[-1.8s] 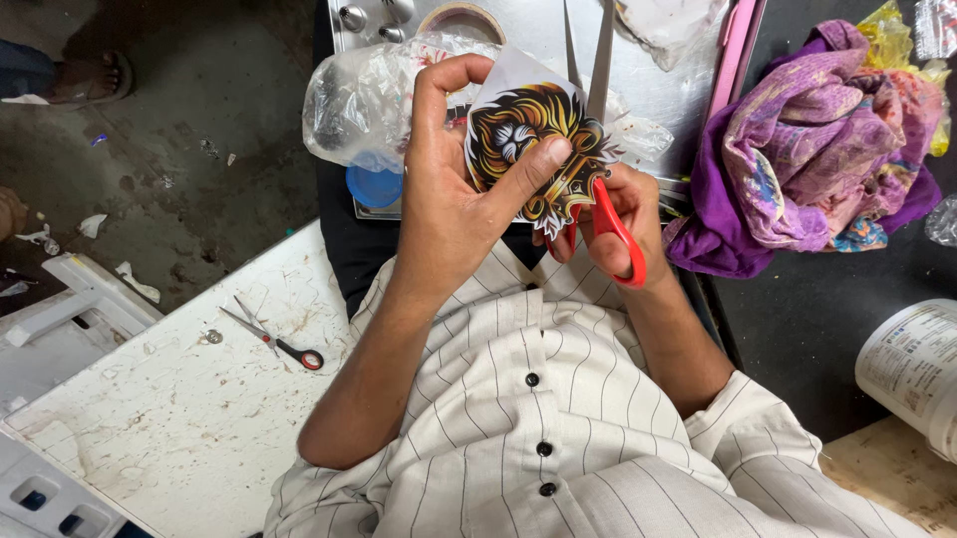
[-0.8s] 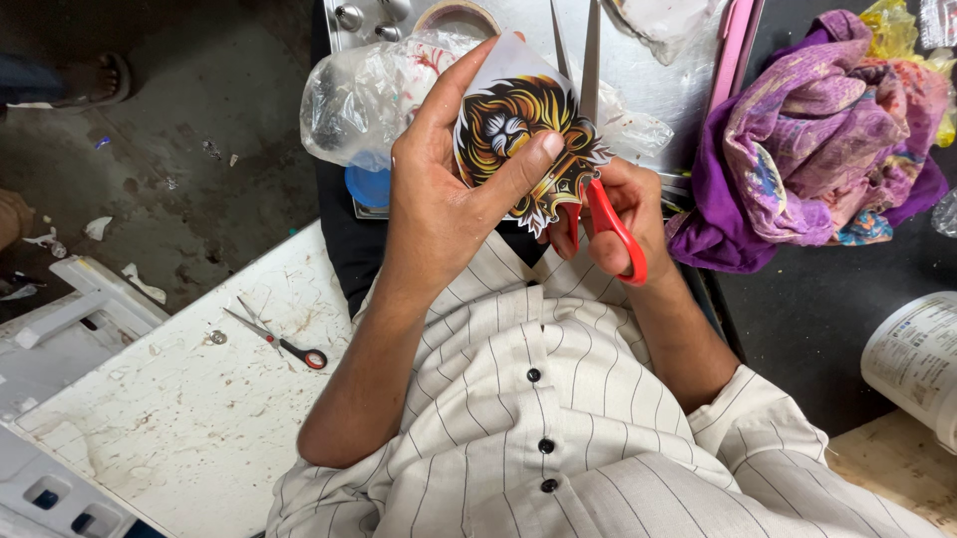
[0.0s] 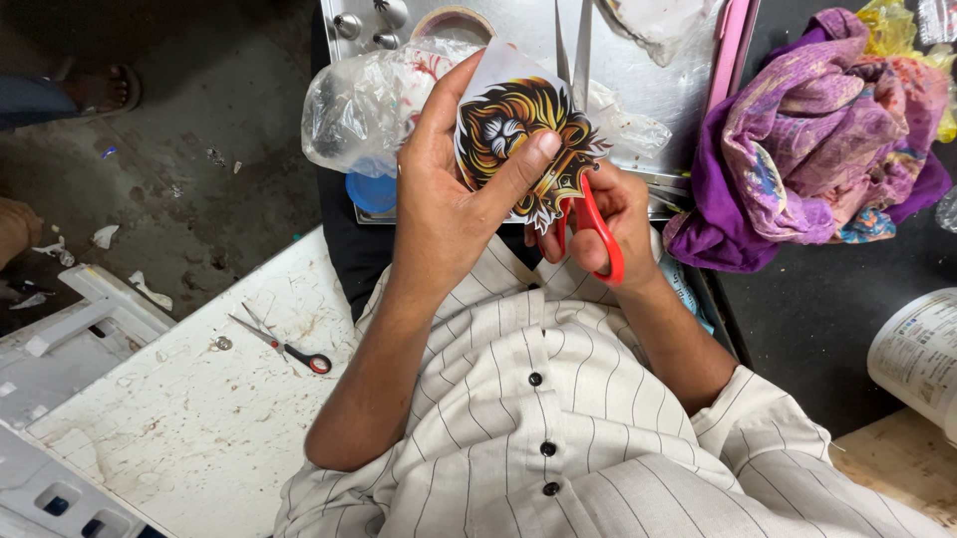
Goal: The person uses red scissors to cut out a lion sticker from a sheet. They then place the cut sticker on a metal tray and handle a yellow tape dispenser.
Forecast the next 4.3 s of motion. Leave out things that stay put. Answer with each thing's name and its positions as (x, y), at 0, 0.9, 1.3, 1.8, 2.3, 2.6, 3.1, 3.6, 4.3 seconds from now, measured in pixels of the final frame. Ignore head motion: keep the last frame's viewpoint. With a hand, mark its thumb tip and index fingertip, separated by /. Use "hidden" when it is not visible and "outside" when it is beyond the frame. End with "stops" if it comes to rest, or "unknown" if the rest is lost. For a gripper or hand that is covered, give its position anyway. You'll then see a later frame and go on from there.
crowned lion sticker: (523, 138) (464, 52) (474, 48) (473, 51) (474, 44) (452, 47) (475, 64) (481, 74) (483, 85)
red-handled scissors: (580, 161) (545, 183) (555, 169) (562, 168) (559, 165) (542, 181) (551, 186) (541, 194) (538, 200)
left hand: (547, 139)/(501, 54) (498, 111)/(400, 13) (505, 152)/outside (496, 165)/(398, 3) (486, 143)/(405, 3) (475, 110)/outside (497, 127)/outside (494, 139)/(431, 9) (491, 148)/(435, 15)
right hand: (594, 253)/(542, 185) (575, 269)/(530, 209) (595, 250)/(534, 202) (616, 247)/(538, 201) (604, 247)/(537, 200) (586, 266)/(525, 209) (591, 270)/(526, 212) (584, 279)/(525, 219) (590, 289)/(522, 229)

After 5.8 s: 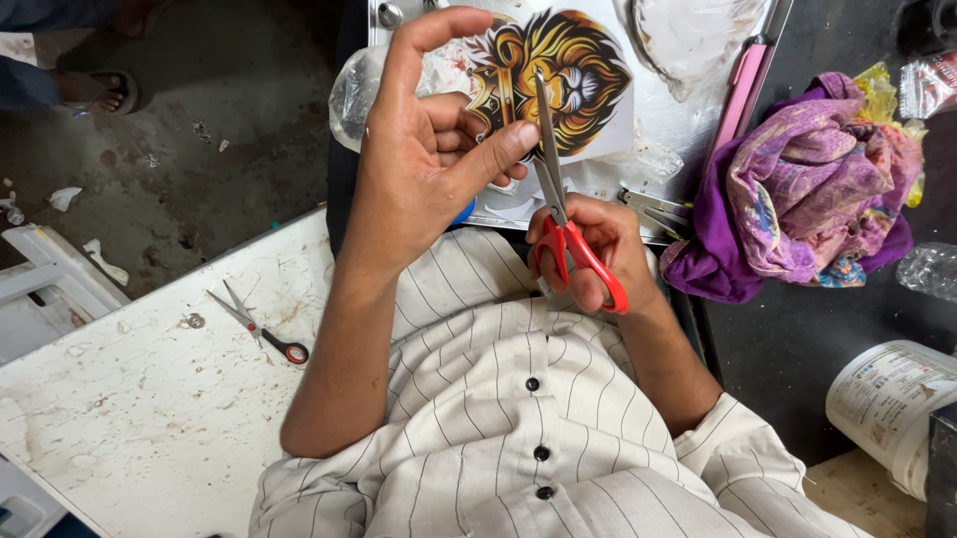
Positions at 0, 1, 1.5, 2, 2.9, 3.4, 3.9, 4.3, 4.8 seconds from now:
crowned lion sticker: (549, 87) (504, 54) (478, 39) (562, 98) (580, 96) (573, 100) (569, 105) (571, 98) (564, 70)
red-handled scissors: (558, 212) (555, 214) (601, 192) (572, 215) (579, 213) (570, 216) (560, 218) (570, 221) (648, 180)
left hand: (523, 140)/(473, 31) (480, 101)/(421, 3) (449, 87)/(381, 0) (545, 135)/(509, 21) (558, 132)/(520, 31) (542, 142)/(511, 32) (532, 142)/(514, 35) (533, 146)/(497, 23) (544, 130)/(496, 49)
right hand: (599, 297)/(537, 238) (596, 296)/(537, 237) (622, 267)/(576, 213) (608, 295)/(552, 238) (621, 295)/(554, 235) (612, 300)/(550, 236) (601, 302)/(546, 241) (618, 303)/(541, 240) (645, 256)/(604, 190)

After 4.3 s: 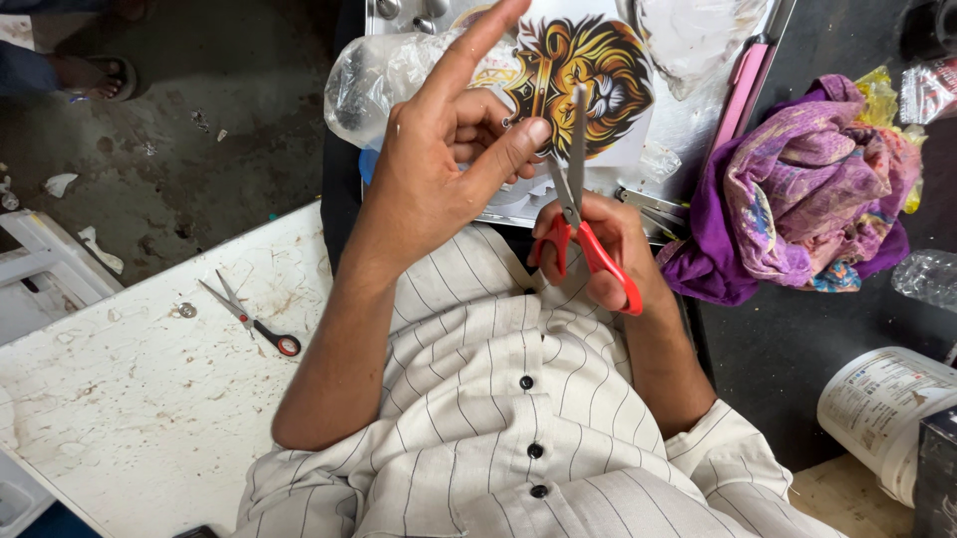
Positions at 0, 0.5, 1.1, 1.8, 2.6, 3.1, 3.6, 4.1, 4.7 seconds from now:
crowned lion sticker: (576, 87) (569, 58) (594, 83) (595, 79) (594, 77) (595, 80) (595, 85) stops
red-handled scissors: (573, 214) (653, 174) (621, 191) (609, 193) (615, 191) (608, 193) stops
left hand: (536, 135)/(502, 9) (547, 119)/(500, 36) (589, 145)/(538, 51) (586, 141)/(546, 31) (589, 140)/(550, 23) (585, 146)/(550, 22) (586, 150)/(556, 31) stops
right hand: (620, 297)/(543, 234) (648, 250)/(608, 183) (634, 273)/(574, 202) (630, 278)/(567, 202) (651, 269)/(569, 192) (646, 276)/(566, 194) (644, 274)/(566, 189) (648, 280)/(566, 197) (655, 281)/(567, 194)

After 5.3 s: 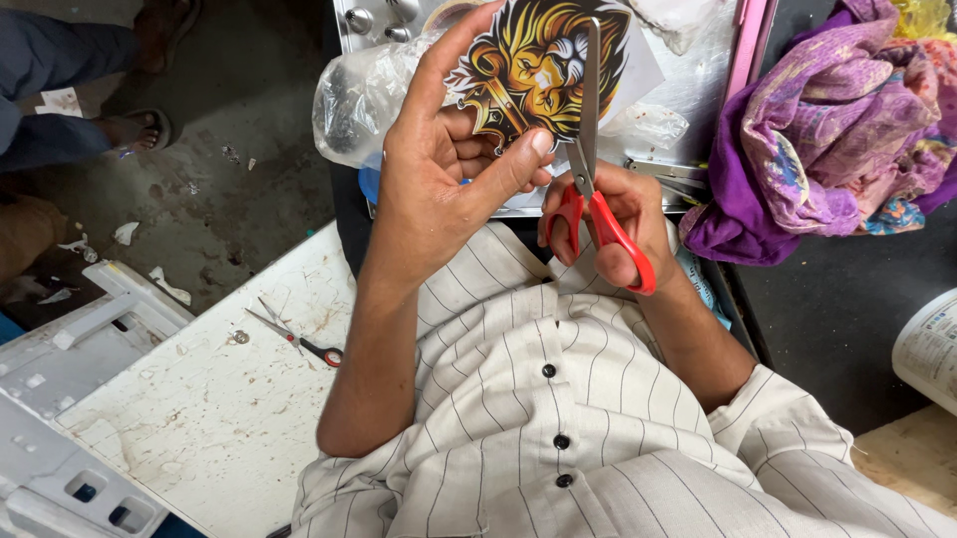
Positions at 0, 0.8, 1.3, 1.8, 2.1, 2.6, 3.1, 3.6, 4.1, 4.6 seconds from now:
red-handled scissors: (585, 182) (576, 197) (569, 202) (569, 202) (562, 205) (558, 201) (568, 199) (584, 189) stops
left hand: (543, 143)/(483, 20) (517, 137)/(450, 13) (512, 143)/(445, 34) (518, 145)/(476, 44) (515, 142)/(479, 46) (512, 136)/(480, 50) (516, 129)/(467, 47) (526, 141)/(467, 60) (523, 136)/(464, 62) (531, 139)/(474, 59)
right hand: (625, 271)/(550, 202) (619, 283)/(552, 220) (617, 291)/(550, 227) (624, 292)/(549, 224) (609, 295)/(547, 229) (602, 288)/(548, 228) (614, 282)/(542, 222) (637, 271)/(556, 195) (628, 270)/(550, 203) (635, 272)/(553, 205)

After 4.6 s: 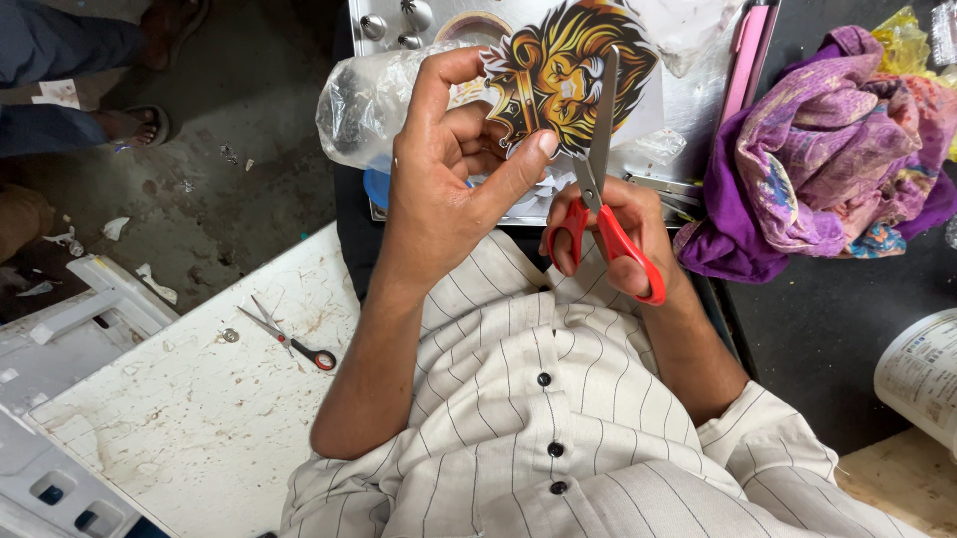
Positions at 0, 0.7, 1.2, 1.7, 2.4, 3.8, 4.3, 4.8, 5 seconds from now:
crowned lion sticker: (567, 79) (558, 84) (550, 81) (552, 73) (558, 96) (562, 140) (555, 133) (544, 116) (540, 112)
red-handled scissors: (592, 196) (591, 195) (581, 198) (577, 198) (594, 195) (614, 175) (610, 173) (607, 171) (601, 170)
left hand: (545, 145)/(494, 66) (547, 145)/(498, 60) (535, 144)/(512, 74) (528, 138)/(471, 30) (548, 154)/(488, 54) (571, 161)/(537, 86) (561, 153)/(517, 83) (547, 139)/(496, 73) (544, 138)/(492, 67)
right hand: (640, 277)/(558, 212) (631, 280)/(557, 216) (621, 288)/(555, 222) (611, 288)/(558, 225) (636, 277)/(560, 213) (654, 259)/(567, 172) (614, 245)/(566, 174) (612, 247)/(570, 184) (611, 252)/(570, 194)

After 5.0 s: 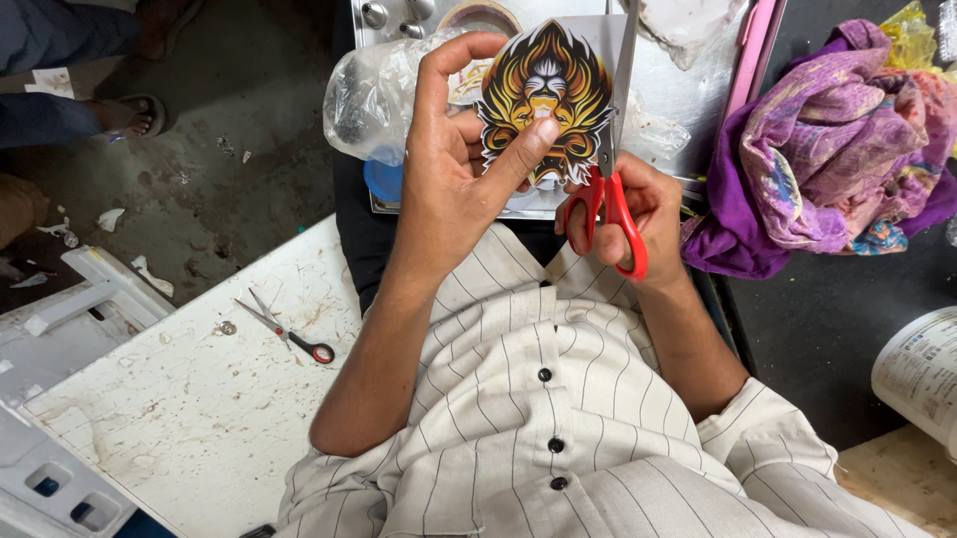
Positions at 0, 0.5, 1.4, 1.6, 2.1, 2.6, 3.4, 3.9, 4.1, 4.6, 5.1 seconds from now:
crowned lion sticker: (546, 102) (522, 98) (511, 118) (513, 118) (515, 125) (523, 130) (515, 134) (516, 139) (517, 139) (525, 142) (512, 147)
red-handled scissors: (606, 163) (596, 169) (593, 171) (595, 171) (597, 171) (598, 167) (591, 167) (590, 173) (590, 173) (596, 174) (588, 172)
left hand: (549, 128)/(497, 54) (518, 122)/(478, 30) (527, 135)/(502, 34) (527, 137)/(502, 39) (527, 141)/(507, 41) (537, 148)/(516, 54) (527, 153)/(515, 48) (528, 159)/(520, 55) (529, 160)/(521, 57) (537, 164)/(534, 63) (523, 166)/(522, 66)
right hand: (615, 245)/(573, 187) (610, 258)/(570, 198) (605, 253)/(563, 192) (614, 258)/(564, 191) (612, 252)/(568, 179) (625, 256)/(560, 174) (602, 246)/(562, 187) (599, 253)/(559, 192) (594, 251)/(559, 193) (633, 253)/(558, 176) (606, 252)/(560, 198)

